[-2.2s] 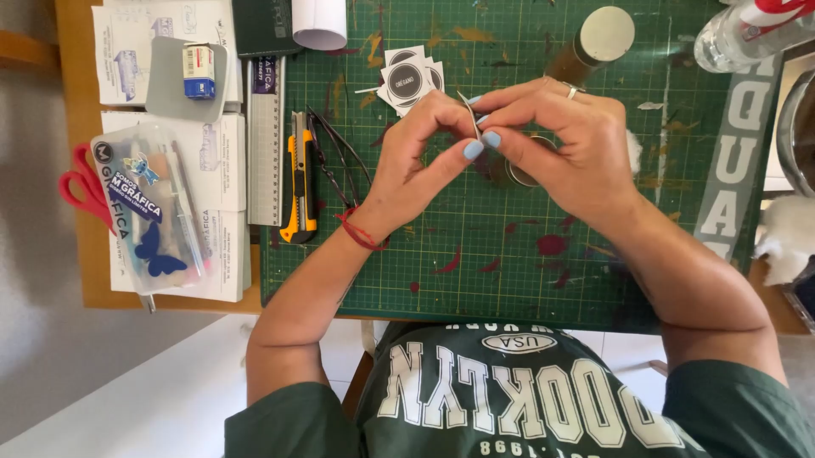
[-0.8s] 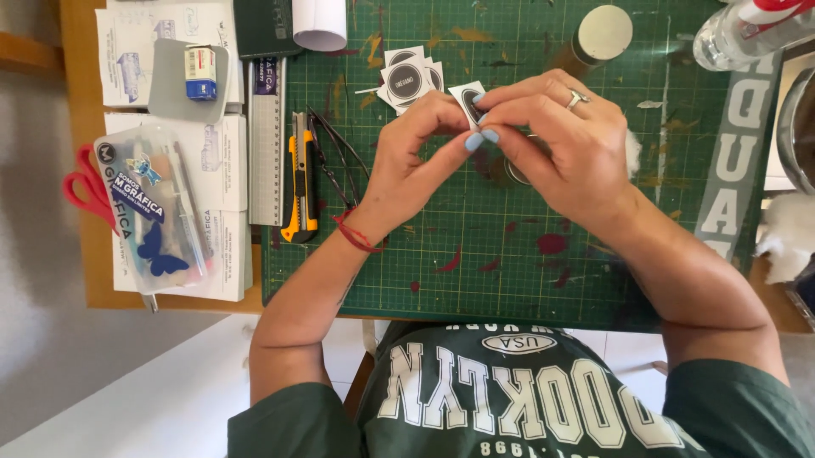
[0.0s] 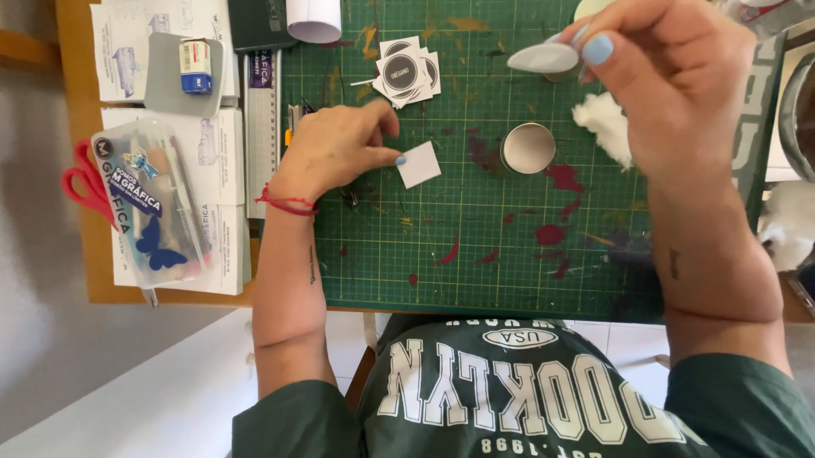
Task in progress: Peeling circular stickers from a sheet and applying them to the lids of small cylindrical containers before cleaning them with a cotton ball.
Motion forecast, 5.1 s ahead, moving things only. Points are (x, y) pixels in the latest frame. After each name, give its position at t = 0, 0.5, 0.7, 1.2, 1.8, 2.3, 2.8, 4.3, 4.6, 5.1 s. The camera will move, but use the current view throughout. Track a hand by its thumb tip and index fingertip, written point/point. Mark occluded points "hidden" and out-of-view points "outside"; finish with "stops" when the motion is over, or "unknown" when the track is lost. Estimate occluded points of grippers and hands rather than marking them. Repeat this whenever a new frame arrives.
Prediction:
round black label sticker: (544, 59) (555, 62) (559, 85) (544, 120) (541, 147) (536, 148) stops
white square backing paper: (418, 164) (405, 149) (399, 142) stops
left hand: (396, 155)/(387, 141) (465, 135)/(490, 106) (501, 144)/(535, 105) (513, 117)/(523, 127) (501, 119)/(496, 129) (511, 141)/(499, 156) (508, 140)/(496, 156) stops
right hand: (593, 31)/(581, 38) (606, 54)/(597, 65) (551, 128)/(551, 114) (603, 143)/(621, 91) (570, 140)/(571, 151) (564, 140)/(560, 154) (559, 138)/(564, 155) (557, 144)/(564, 155) stops

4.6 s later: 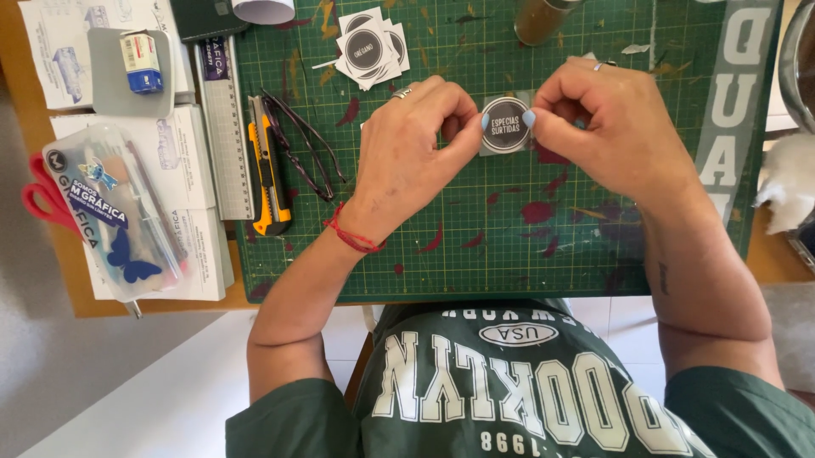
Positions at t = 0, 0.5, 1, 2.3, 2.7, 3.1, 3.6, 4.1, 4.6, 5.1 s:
left hand: (472, 118)/(461, 134) (472, 118)/(462, 136) (472, 119)/(461, 135) (475, 119)/(462, 138) (473, 118)/(462, 137) (473, 118)/(462, 137) (474, 119)/(463, 137) (472, 120)/(461, 138) (471, 118)/(461, 136) (497, 174)/(504, 86)
right hand: (533, 117)/(541, 126) (536, 119)/(545, 130) (536, 121)/(545, 131) (535, 121)/(543, 131) (537, 122)/(543, 132) (535, 121)/(543, 131) (536, 119)/(543, 129) (551, 92)/(552, 103) (537, 110)/(536, 111) (538, 109)/(539, 109)

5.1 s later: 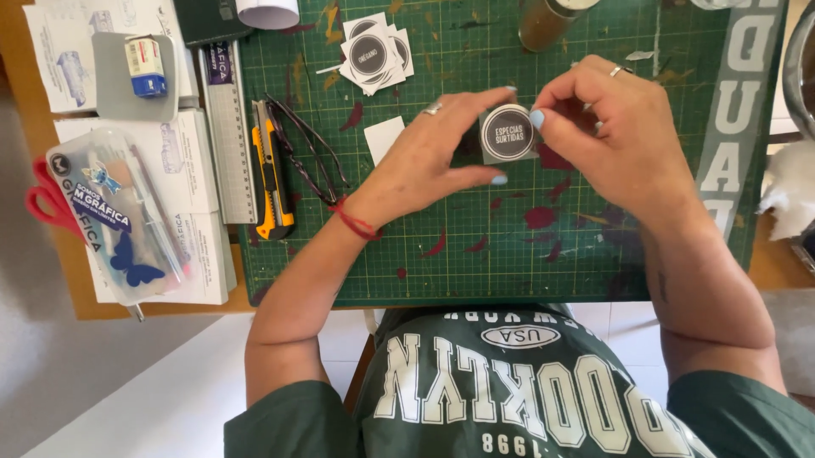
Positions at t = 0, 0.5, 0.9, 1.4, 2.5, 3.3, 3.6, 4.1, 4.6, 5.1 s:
round black label sticker: (508, 134) (528, 148) (531, 139) (521, 148) (538, 196) (514, 191) stops
dark spice jar with metal lid: (492, 137) (496, 134) (503, 180) stops
left hand: (501, 180)/(509, 92) (504, 164)/(510, 107) (502, 187)/(502, 86) (492, 148)/(484, 166) (476, 190)/(487, 128) (487, 189)/(474, 214) (478, 187)/(467, 206) stops
right hand: (543, 116)/(544, 115) (564, 123)/(561, 125) (563, 109)/(562, 124) (549, 119)/(553, 135) (563, 169)/(566, 182) (545, 174)/(548, 178) (543, 172)/(550, 172) stops

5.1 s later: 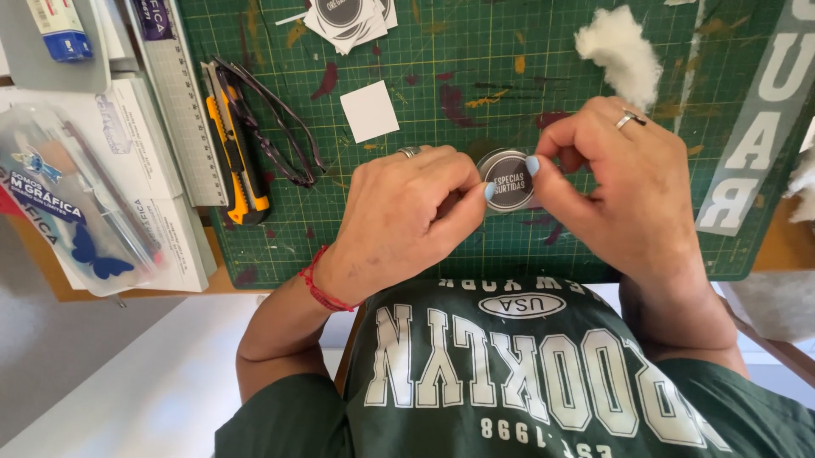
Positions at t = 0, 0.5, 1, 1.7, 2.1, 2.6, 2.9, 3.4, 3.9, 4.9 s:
round black label sticker: (509, 182) (509, 181) (508, 183) (507, 183) (508, 184) (508, 183) (508, 184) (506, 185) (506, 184) (502, 111)
dark spice jar with metal lid: (500, 172) (500, 172) (500, 172) (500, 172) (500, 172) (500, 172) (500, 172) (500, 172) (500, 172) (487, 116)
left hand: (473, 182)/(456, 204) (472, 180)/(458, 202) (471, 181)/(457, 203) (471, 180)/(457, 202) (472, 181)/(456, 203) (473, 179)/(458, 203) (474, 181)/(457, 203) (471, 182)/(457, 204) (466, 181)/(445, 206) (504, 141)/(513, 71)
right hand: (542, 157)/(551, 160) (544, 153)/(551, 160) (542, 155)/(552, 162) (541, 154)/(550, 161) (538, 154)/(550, 163) (533, 165)/(547, 152) (534, 169)/(560, 136) (540, 151)/(524, 157) (533, 186)/(522, 167) (481, 192)/(526, 89)

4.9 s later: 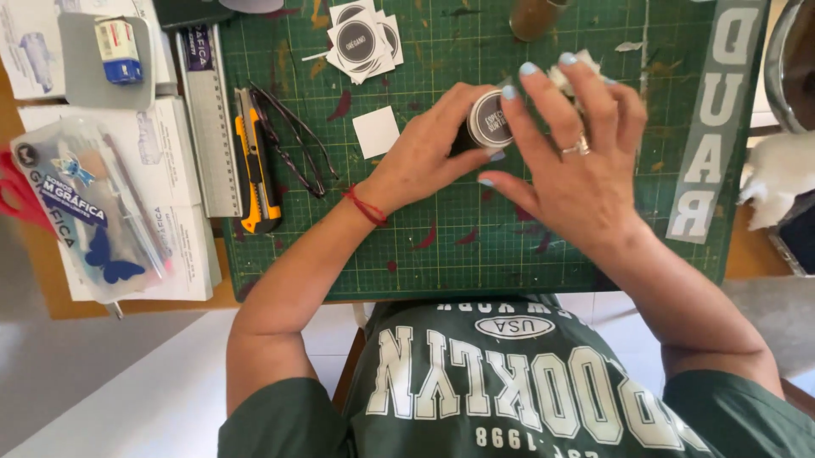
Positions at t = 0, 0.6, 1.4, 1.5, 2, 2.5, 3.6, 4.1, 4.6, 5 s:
right hand: (480, 181)/(513, 99) (442, 141)/(447, 145) (500, 186)/(510, 96) (498, 209)/(514, 116) (494, 185)/(502, 95) (487, 218)/(499, 131) (492, 207)/(520, 119) (481, 211)/(489, 140) (501, 181)/(523, 97) (525, 207)/(532, 136)

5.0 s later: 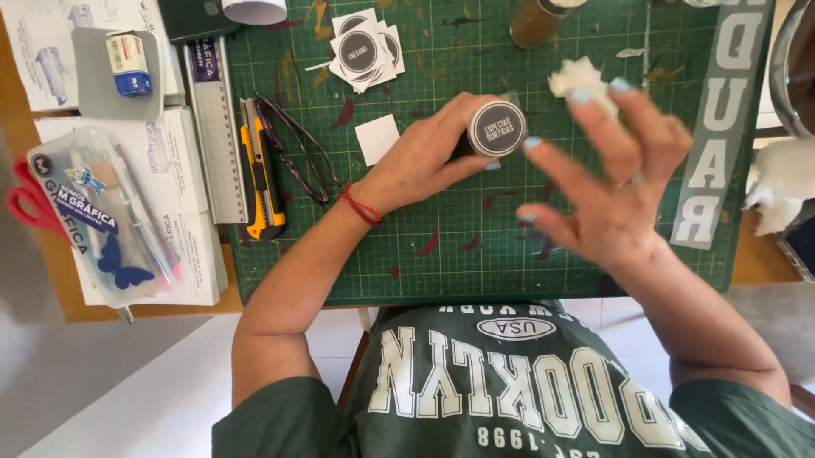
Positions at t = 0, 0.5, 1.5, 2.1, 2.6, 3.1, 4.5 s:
round black label sticker: (498, 129) outside hidden hidden hidden hidden hidden
dark spice jar with metal lid: (485, 134) (448, 9) hidden hidden hidden hidden hidden
brown spice jar with metal lid: (539, 19) (539, 19) (539, 19) (546, 34) (508, 84) (522, 122) (515, 132)
white cotton ball: (581, 84) (581, 84) (581, 84) (581, 84) (578, 83) (557, 82) (530, 109)
left hand: (498, 163)/(503, 102) (470, 39)/outside outside/(396, 4) (494, 84)/(493, 23) (509, 132)/(506, 68) (513, 159)/(519, 104) (519, 160)/(522, 106)
right hand: (523, 215)/(530, 145) (605, 89)/(617, 52) (602, 82)/(612, 44) (577, 21)/outside (569, 89)/(589, 51) (568, 82)/(566, 62) (555, 118)/(545, 112)

